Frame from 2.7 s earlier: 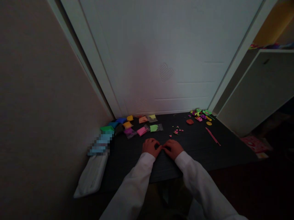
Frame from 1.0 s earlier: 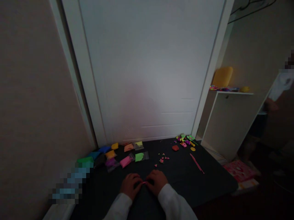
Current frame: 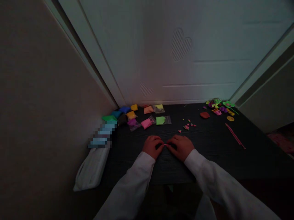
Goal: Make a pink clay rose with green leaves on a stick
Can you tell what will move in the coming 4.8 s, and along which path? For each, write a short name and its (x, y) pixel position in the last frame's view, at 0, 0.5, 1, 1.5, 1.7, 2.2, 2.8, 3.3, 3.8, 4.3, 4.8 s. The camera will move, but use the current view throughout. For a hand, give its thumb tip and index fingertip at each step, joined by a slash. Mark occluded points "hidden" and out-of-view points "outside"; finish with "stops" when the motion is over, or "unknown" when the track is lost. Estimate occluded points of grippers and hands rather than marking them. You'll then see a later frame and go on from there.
right hand: (168, 146)/(168, 143) (168, 146)/(167, 145) (168, 146)/(167, 144) (168, 146)/(168, 145) (169, 147)/(168, 144) (169, 147)/(168, 143) (170, 146)/(168, 144) (170, 146)/(168, 144) (169, 146)/(168, 143) (173, 145)/(169, 142) (174, 145)/(169, 142)

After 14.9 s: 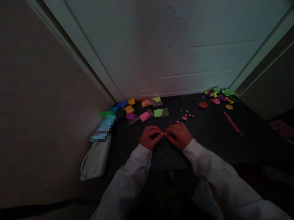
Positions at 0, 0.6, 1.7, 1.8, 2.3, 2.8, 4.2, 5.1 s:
thin pink clay strip: (164, 133) (165, 134) (159, 133) (159, 133) (159, 132) (160, 128) (166, 134) (166, 134)
pink plastic clay knife: (232, 123) (232, 123) (232, 123) (232, 123) (232, 123) (232, 123) (223, 119) (200, 126)
left hand: (162, 136)/(162, 133) (162, 136)/(162, 133) (148, 128)/(150, 128) (148, 128)/(150, 128) (149, 128)/(150, 128) (149, 128)/(150, 127) (158, 132)/(158, 128) (163, 133)/(164, 131)
right hand: (167, 136)/(166, 132) (167, 136)/(166, 133) (159, 135)/(165, 135) (158, 137)/(164, 138) (158, 134)/(165, 135) (159, 129)/(165, 130) (223, 121)/(223, 120) (201, 130)/(199, 126)

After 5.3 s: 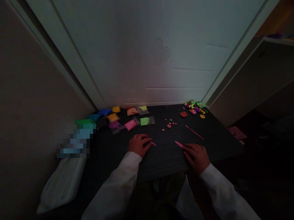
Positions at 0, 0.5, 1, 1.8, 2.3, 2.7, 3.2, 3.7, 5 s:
pink plastic clay knife: (183, 147) (191, 168) (159, 144) (158, 144) (158, 144) (158, 145) (158, 145) (158, 145) (157, 147)
right hand: (186, 153)/(182, 147) (196, 171)/(189, 167) (163, 147)/(160, 142) (159, 147)/(157, 144) (159, 148)/(157, 144) (159, 148)/(157, 145) (158, 148)/(158, 146) (159, 148)/(158, 145) (158, 151)/(157, 148)

